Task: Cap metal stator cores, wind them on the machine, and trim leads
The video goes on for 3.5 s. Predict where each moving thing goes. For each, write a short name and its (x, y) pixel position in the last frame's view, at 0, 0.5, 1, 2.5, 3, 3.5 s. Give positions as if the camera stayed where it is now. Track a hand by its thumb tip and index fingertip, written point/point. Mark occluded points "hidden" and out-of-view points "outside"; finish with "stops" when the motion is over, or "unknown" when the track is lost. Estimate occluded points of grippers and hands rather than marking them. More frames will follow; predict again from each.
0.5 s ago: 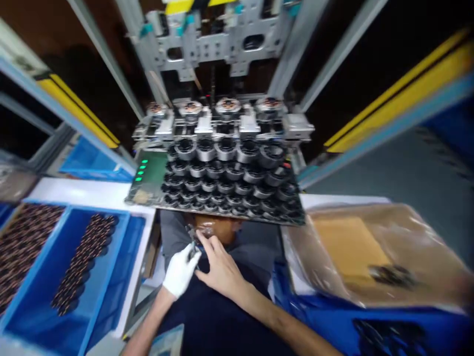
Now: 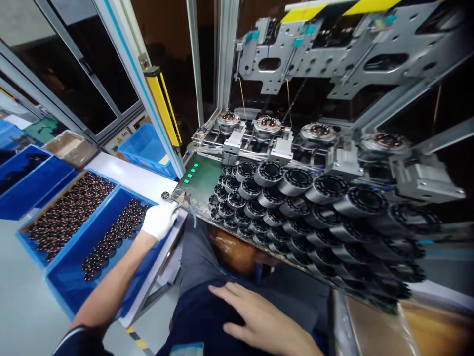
blue-handled wire cutters: (184, 205) (200, 199) stops
copper-wound stator: (229, 118) (229, 118) (238, 110) (198, 168) (210, 172) (204, 164)
copper-wound stator: (267, 123) (267, 123) (268, 120) (211, 161) (214, 168) (214, 168)
left hand: (178, 211)/(176, 212) (203, 168)/(200, 164) (237, 119)/(239, 119) (198, 176)/(191, 172) (209, 178)/(205, 170) (210, 171)/(205, 162)

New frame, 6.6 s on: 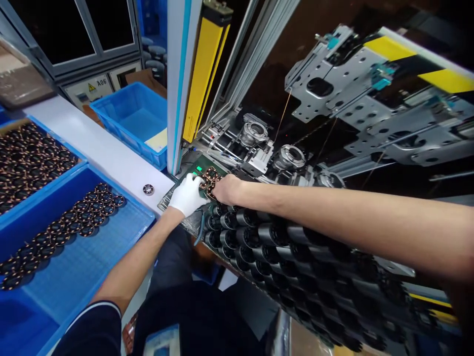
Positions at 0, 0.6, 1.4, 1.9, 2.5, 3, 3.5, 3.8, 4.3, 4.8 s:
black-capped metal stator core: hidden hidden (332, 145) (266, 139) (289, 121) (260, 134) outside hidden hidden (335, 116)
black-capped metal stator core: hidden hidden (415, 193) (324, 172) (340, 173) (324, 175) outside hidden hidden (392, 154)
left hand: (206, 199)/(202, 184) (230, 215)/(227, 182) (345, 170)/(342, 123) (275, 155)/(270, 134) (293, 138)/(291, 108) (266, 148)/(262, 129) outside unknown
right hand: (209, 205)/(210, 197) outside (392, 206)/(409, 174) (310, 181)/(317, 166) (330, 184)/(330, 157) (311, 182)/(317, 166) unknown

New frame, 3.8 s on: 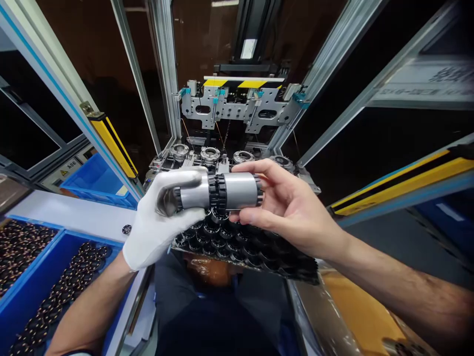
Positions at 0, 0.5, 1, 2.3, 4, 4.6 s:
black-capped metal stator core: (195, 193) (194, 193) (181, 138) (185, 152) (182, 144) (182, 144)
black-capped metal stator core: (240, 191) (234, 192) (219, 142) hidden hidden hidden
black-capped metal stator core: hidden hidden hidden hidden (222, 156) (228, 141)
black-capped metal stator core: hidden hidden hidden hidden (274, 163) (284, 154)
left hand: (213, 216)/(197, 175) (206, 208)/(189, 187) (190, 155)/(186, 128) (189, 166)/(187, 141) (230, 170)/(224, 156) (240, 152)/(231, 131)
right hand: (232, 229)/(237, 174) (228, 221)/(228, 182) (213, 154)/(214, 136) unknown

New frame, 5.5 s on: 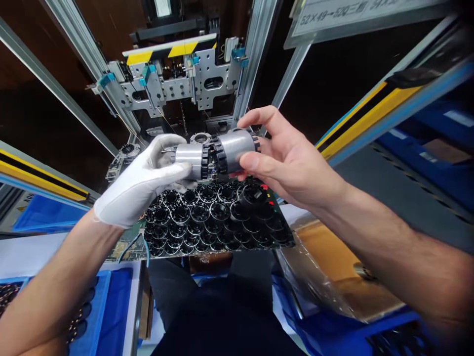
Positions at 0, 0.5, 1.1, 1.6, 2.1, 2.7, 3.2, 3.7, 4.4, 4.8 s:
black-capped metal stator core: (193, 161) (197, 182) (203, 177) (200, 116) (203, 129) (204, 131) (201, 140) stops
black-capped metal stator core: (235, 150) (252, 172) (246, 169) (248, 111) (243, 122) (243, 126) (237, 135) stops
left hand: (196, 168)/(189, 143) (205, 189)/(205, 152) (212, 186)/(206, 154) (207, 134)/(202, 113) (205, 142)/(204, 125) (204, 139)/(193, 124) (187, 150)/(191, 123) (123, 168)/(128, 144) (95, 182)/(95, 173) (130, 249)/(130, 245)
right hand: (235, 162)/(234, 131) (246, 198)/(249, 154) (246, 182)/(238, 150) (239, 127)/(239, 109) (239, 135)/(239, 122) (233, 116)/(253, 116) (238, 156)/(233, 128) (242, 157)/(233, 129) (226, 147)/(223, 129) (298, 185)/(293, 165)

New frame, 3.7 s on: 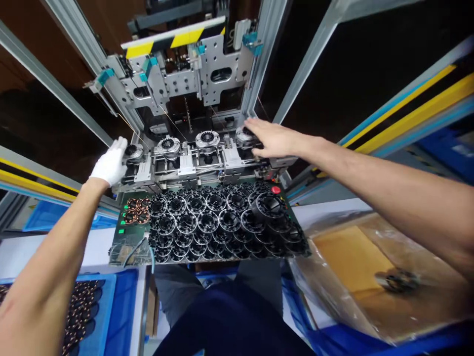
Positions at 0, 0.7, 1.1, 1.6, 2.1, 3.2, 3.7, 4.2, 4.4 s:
pair of metal stator cores: (398, 281) (398, 281) (398, 281) (398, 281) (398, 281) (398, 281) (438, 273) (431, 312) (427, 340)
left hand: (127, 170)/(130, 145) (96, 188)/(97, 178) (135, 252)/(136, 248) (117, 259)/(116, 255) (173, 295)/(174, 287) (398, 297)/(393, 291) (466, 297)/(449, 278) unknown
right hand: (252, 157)/(243, 126) (235, 147)/(232, 127) (320, 192)/(315, 169) (298, 229)/(286, 220) (338, 260)/(334, 238) (390, 352)/(405, 347) outside outside outside

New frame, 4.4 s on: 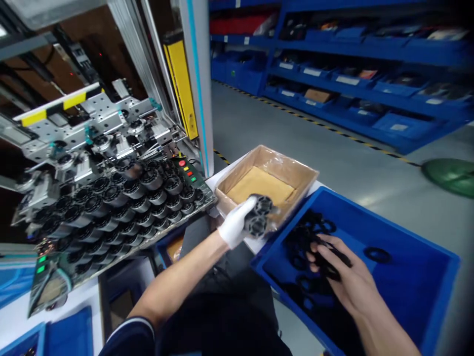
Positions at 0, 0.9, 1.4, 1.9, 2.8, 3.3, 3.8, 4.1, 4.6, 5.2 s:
handful of black plastic caps: (329, 259) (202, 328) (204, 312) (211, 291) (215, 282) (204, 283) (213, 286) (204, 293) (213, 298) (220, 298)
pair of metal stator cores: (258, 216) (191, 314) (192, 306) (199, 296) (190, 282) (195, 285) (200, 288) (192, 277) (198, 280) (197, 282)
left hand: (257, 194)/(271, 203) (183, 302)/(193, 281) (169, 276)/(197, 276) (180, 274)/(197, 267) (193, 275)/(191, 264) unknown
right hand: (311, 245)/(314, 241) (186, 335)/(184, 302) (192, 316)/(187, 287) (194, 304)/(194, 275) (206, 293)/(200, 271) (183, 306)/(188, 299) (200, 303)/(200, 278) (192, 307)/(190, 282) (195, 308)/(194, 297) (197, 310)/(213, 300)

